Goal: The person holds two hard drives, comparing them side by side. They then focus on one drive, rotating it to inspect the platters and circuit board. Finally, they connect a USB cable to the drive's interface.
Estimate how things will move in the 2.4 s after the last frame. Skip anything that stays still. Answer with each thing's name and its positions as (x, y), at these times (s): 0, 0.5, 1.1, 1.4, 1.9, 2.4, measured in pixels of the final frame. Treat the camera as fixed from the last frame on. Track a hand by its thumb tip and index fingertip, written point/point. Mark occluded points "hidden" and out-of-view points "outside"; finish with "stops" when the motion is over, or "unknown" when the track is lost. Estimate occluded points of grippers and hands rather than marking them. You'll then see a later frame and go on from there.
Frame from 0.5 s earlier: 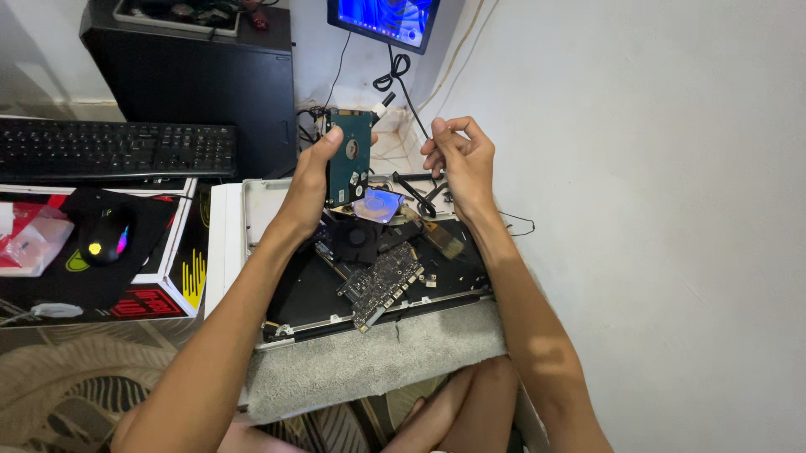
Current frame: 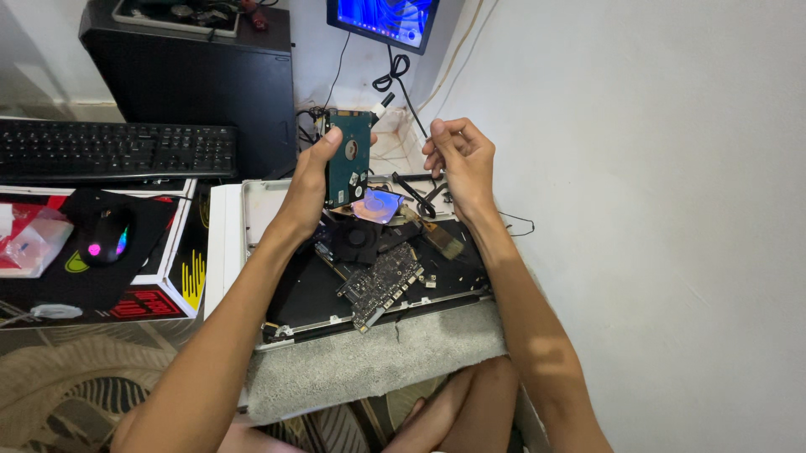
right hand: (436, 120)/(433, 132) (433, 122)/(430, 132) (435, 121)/(430, 131) (430, 123)/(423, 132) (425, 130)/(433, 123) (435, 159)/(426, 152)

